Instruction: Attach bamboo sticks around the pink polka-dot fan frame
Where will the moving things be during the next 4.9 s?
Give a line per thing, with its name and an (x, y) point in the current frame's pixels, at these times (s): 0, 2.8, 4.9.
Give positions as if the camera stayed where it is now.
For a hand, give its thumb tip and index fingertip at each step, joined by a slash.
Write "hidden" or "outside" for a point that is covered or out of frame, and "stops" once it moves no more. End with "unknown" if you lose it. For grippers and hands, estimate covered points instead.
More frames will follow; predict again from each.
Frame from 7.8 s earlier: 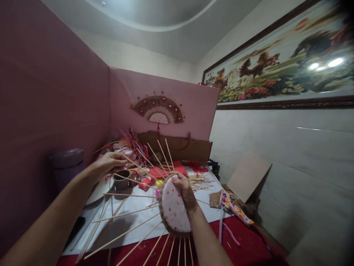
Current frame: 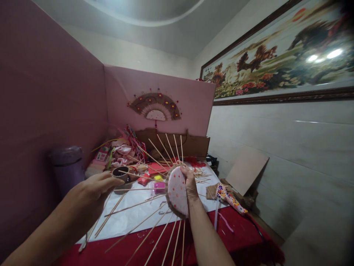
left hand: (118, 189)/(126, 188) (142, 239)/(151, 250) (165, 223)/(166, 230)

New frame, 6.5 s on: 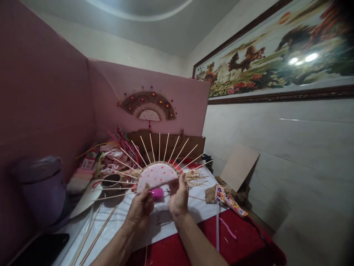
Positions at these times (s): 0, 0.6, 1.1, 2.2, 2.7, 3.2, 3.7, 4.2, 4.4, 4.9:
pink polka-dot fan frame with bamboo sticks: (157, 176) (152, 176) (147, 171) (151, 173) (155, 175) (157, 176) (154, 177) (166, 171) (170, 175) (173, 176)
floral-patterned hot glue gun: (230, 201) (230, 201) (230, 201) (226, 198) (226, 197) (224, 198) stops
left hand: (149, 183)/(146, 197) (147, 187)/(143, 197) (141, 181)/(137, 196) (147, 183)/(142, 195) (150, 184)/(145, 198) (151, 185)/(147, 197) (147, 186)/(144, 198) (147, 187)/(148, 185) (147, 186)/(147, 190) (149, 186)/(148, 189)
right hand: (183, 173)/(177, 172) (177, 173)/(174, 177) (186, 166)/(173, 168) (227, 206)/(222, 198) (229, 211)/(226, 198) unknown

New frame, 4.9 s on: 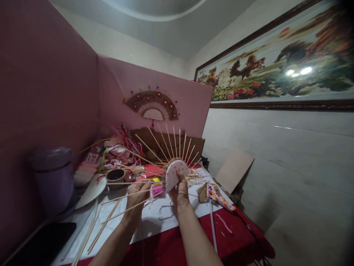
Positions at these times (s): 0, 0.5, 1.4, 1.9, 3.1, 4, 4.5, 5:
left hand: (155, 180)/(154, 184) (155, 181)/(154, 183) (122, 184)/(122, 184) (113, 175)/(114, 173) (130, 202)/(130, 202) (128, 207)/(134, 205) (136, 212)/(141, 213) (115, 202)/(120, 196)

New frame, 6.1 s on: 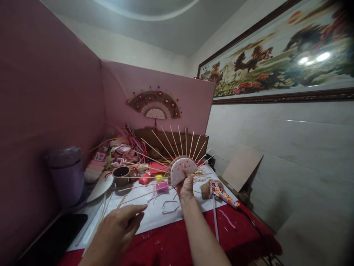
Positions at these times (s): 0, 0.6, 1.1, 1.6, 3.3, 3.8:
left hand: (142, 214)/(148, 208) (121, 206)/(128, 200) (125, 209)/(132, 203) (157, 230)/(166, 221) (121, 209)/(124, 210) (140, 218)/(147, 216)

